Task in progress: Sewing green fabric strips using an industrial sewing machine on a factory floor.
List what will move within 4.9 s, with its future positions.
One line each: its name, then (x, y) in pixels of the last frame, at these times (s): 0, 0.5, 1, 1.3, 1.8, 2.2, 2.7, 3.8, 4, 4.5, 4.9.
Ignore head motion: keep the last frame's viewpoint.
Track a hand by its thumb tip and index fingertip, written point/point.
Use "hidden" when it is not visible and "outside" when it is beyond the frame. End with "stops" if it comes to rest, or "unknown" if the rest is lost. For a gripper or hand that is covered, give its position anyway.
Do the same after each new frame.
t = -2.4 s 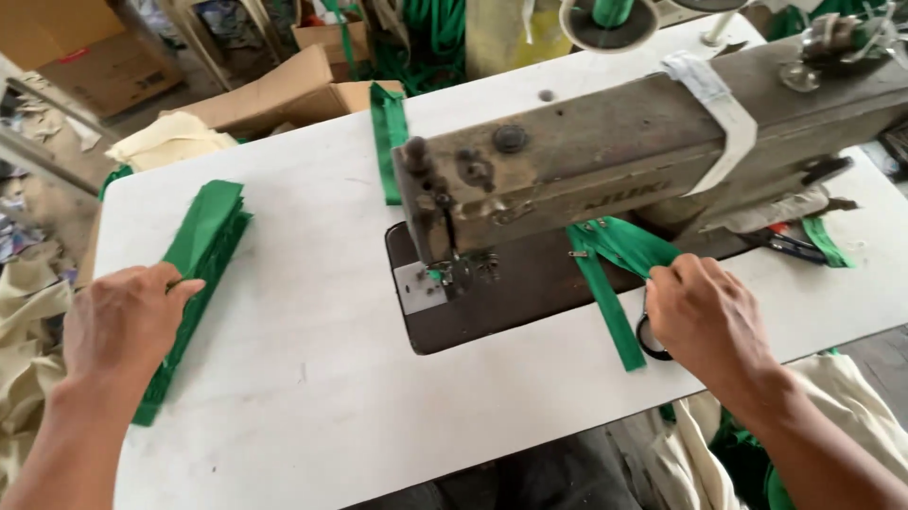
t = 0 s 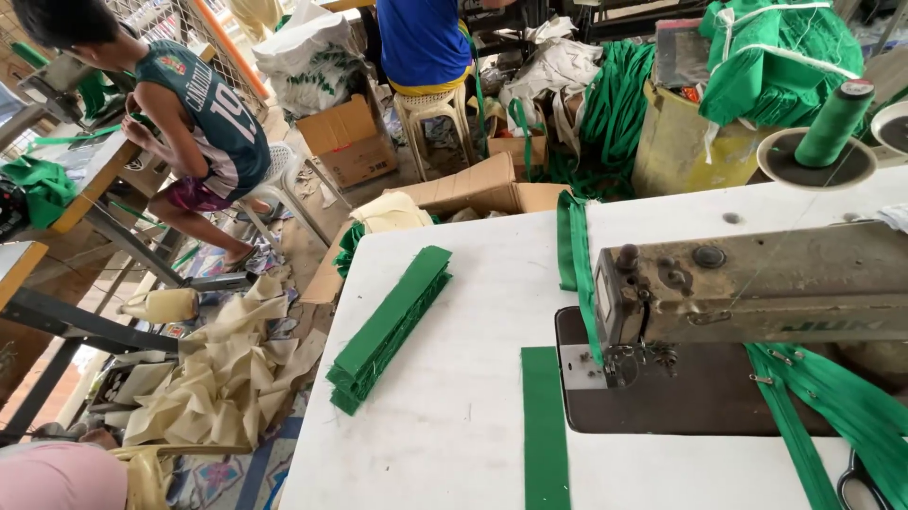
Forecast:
green fabric strip: (543, 428) (541, 393) (623, 498) (616, 471) (618, 508) (616, 503) (615, 500) (618, 503) (618, 505) stops
green zipper: hidden hidden outside outside (639, 498) stops

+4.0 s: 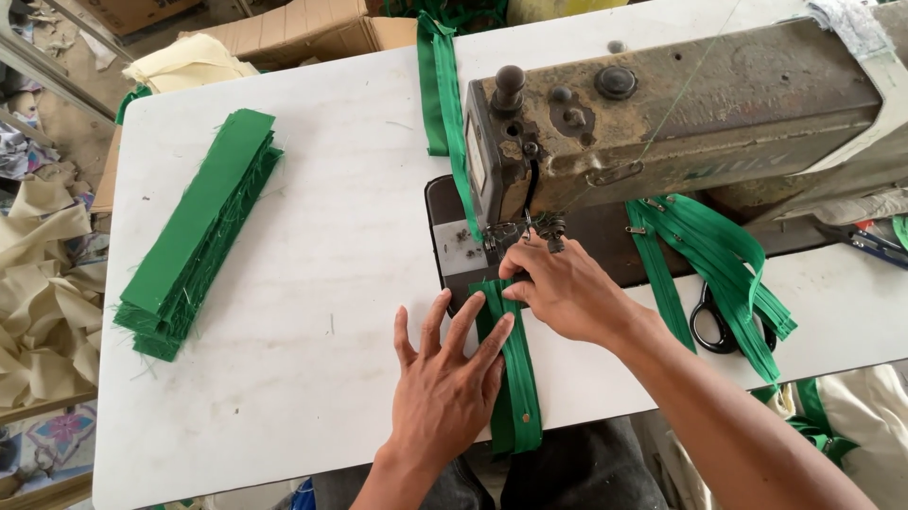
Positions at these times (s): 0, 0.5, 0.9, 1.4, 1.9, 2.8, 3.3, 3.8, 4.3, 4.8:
right hand: (510, 286)/(513, 283) (510, 284)/(512, 284) (510, 286)/(510, 290) (517, 288)/(514, 287) (515, 287)/(512, 282) (521, 286)/(508, 287) (539, 274)/(516, 289) (530, 298)/(514, 296) (548, 333)/(527, 312) (517, 292)/(525, 282)

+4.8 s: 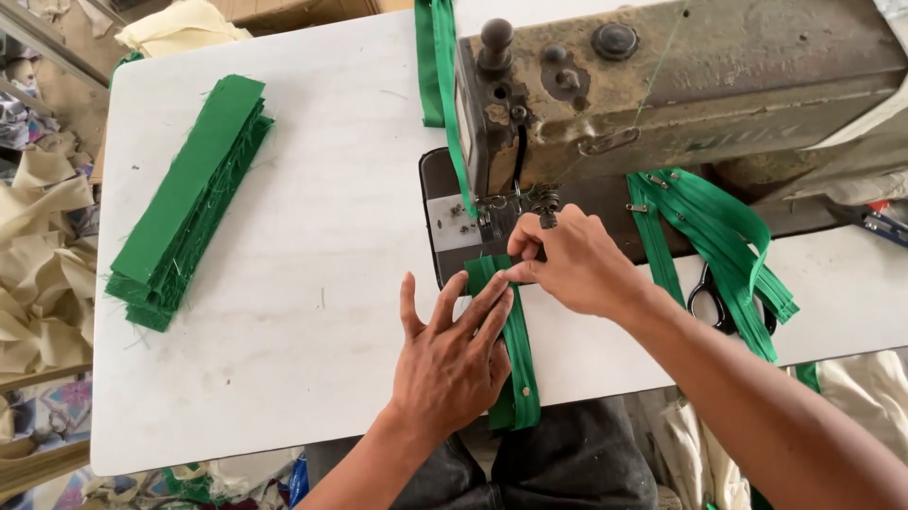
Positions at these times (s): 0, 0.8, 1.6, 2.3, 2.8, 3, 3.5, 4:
right hand: (511, 269)/(519, 259) (511, 275)/(521, 255) (511, 266)/(507, 254) (514, 269)/(519, 275) (511, 273)/(503, 274) (513, 270)/(507, 275) (526, 272)/(504, 276) (523, 289)/(503, 281)

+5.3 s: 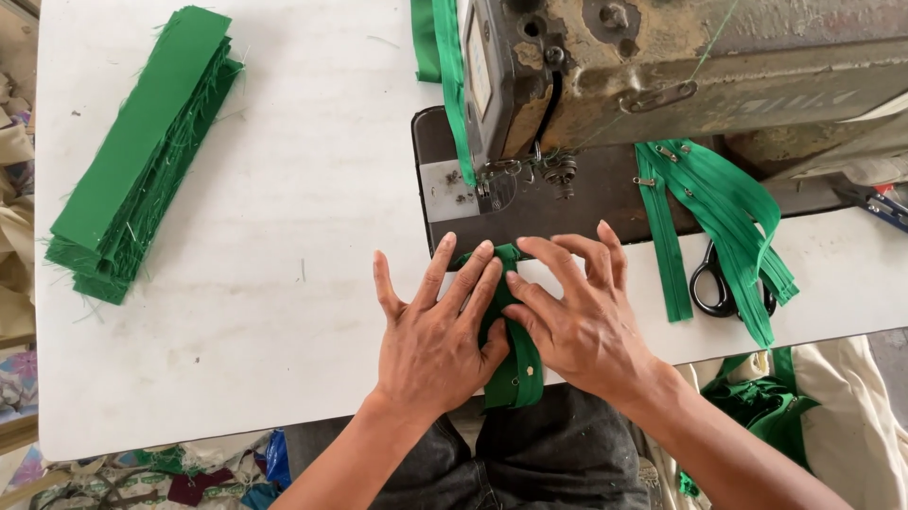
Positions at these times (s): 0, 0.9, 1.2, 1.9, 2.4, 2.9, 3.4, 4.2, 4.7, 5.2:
green fabric strip: (497, 326) (499, 325) (499, 326) (498, 321) (487, 325) (482, 315) (482, 310) (483, 305) (485, 307) (487, 312)
green zipper: (525, 354) (526, 354) (524, 355) (525, 353) (516, 334) (512, 322) stops
left hand: (505, 315)/(499, 259) (507, 316)/(504, 256) (508, 315)/(504, 256) (511, 315)/(506, 260) (495, 273)/(487, 216) (484, 250)/(483, 194) (488, 248)/(488, 198) (486, 256)/(496, 213) stops
right hand: (508, 308)/(516, 285) (508, 306)/(515, 280) (507, 306)/(514, 279) (511, 308)/(514, 281) (495, 258)/(498, 237) (494, 236)/(493, 214) (494, 235)/(496, 213) unknown

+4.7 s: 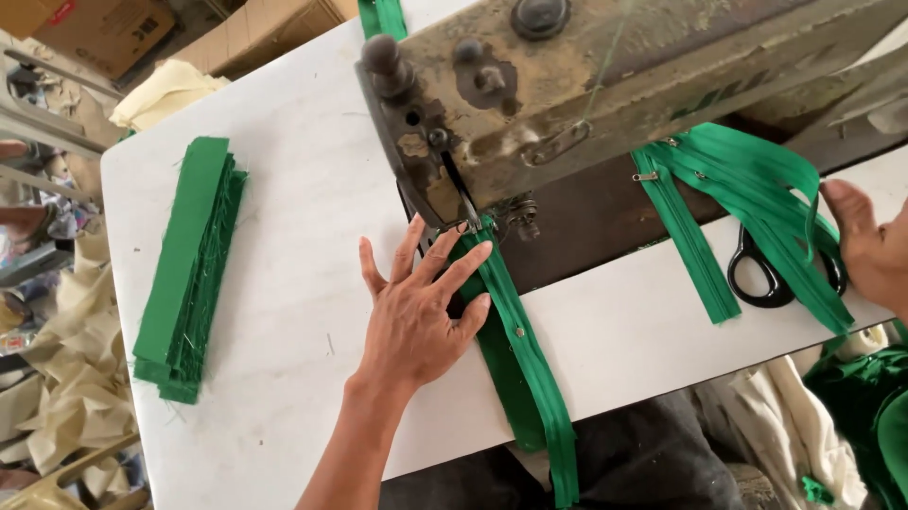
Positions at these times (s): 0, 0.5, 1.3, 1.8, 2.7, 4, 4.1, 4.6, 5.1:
green fabric strip: (497, 347) (500, 351) (499, 358) (491, 355) (488, 358) (477, 332) (472, 323) (468, 304) (469, 290)
green zipper: (532, 357) (533, 359) (530, 365) (524, 363) (527, 366) (507, 351) (505, 345) (505, 324) (498, 306)
left hand: (485, 296)/(488, 250) (483, 300)/(488, 251) (480, 305)/(487, 256) (480, 303)/(485, 255) (489, 313)/(492, 310) (491, 339)/(474, 261) (488, 327)/(469, 248) (485, 312)/(472, 250) (477, 293)/(468, 239)
right hand: (834, 195)/(896, 249) (831, 183)/(885, 128) (822, 184)/(887, 127) (822, 185)/outside (546, 302)/(540, 276) (518, 311)/(499, 298) (516, 296)/(493, 283) (508, 273)/(489, 272) (509, 256)/(483, 253)

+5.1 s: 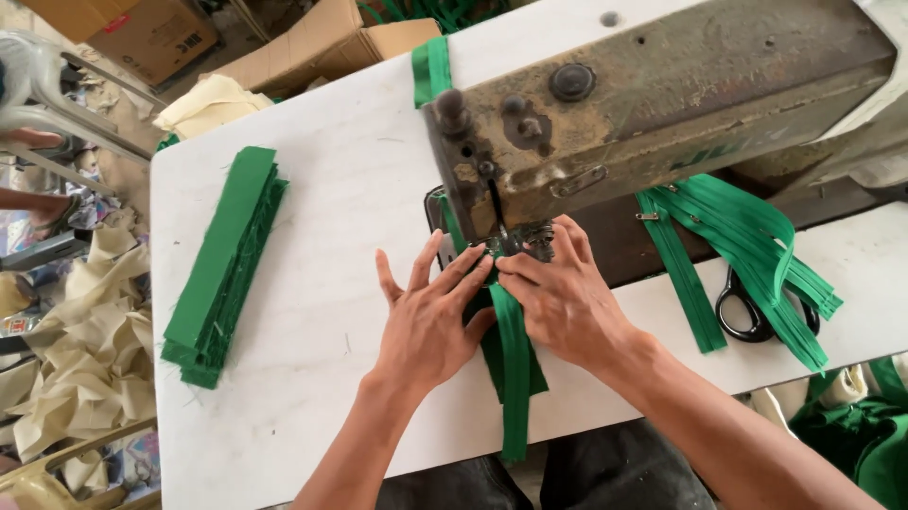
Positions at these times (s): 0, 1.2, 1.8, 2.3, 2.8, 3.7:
green fabric strip: (485, 309) (480, 301) (481, 292) (481, 291) (487, 295) (472, 276)
green zipper: (511, 326) (516, 305) (521, 326) (524, 324) (527, 331) (500, 292)
left hand: (492, 313)/(488, 263) (494, 286)/(490, 282) (486, 296)/(484, 295) (488, 294)/(487, 293) (493, 296)/(492, 291) (480, 288)/(481, 296)
right hand: (525, 281)/(501, 276) (516, 285)/(500, 288) (782, 249)/(769, 228) unknown

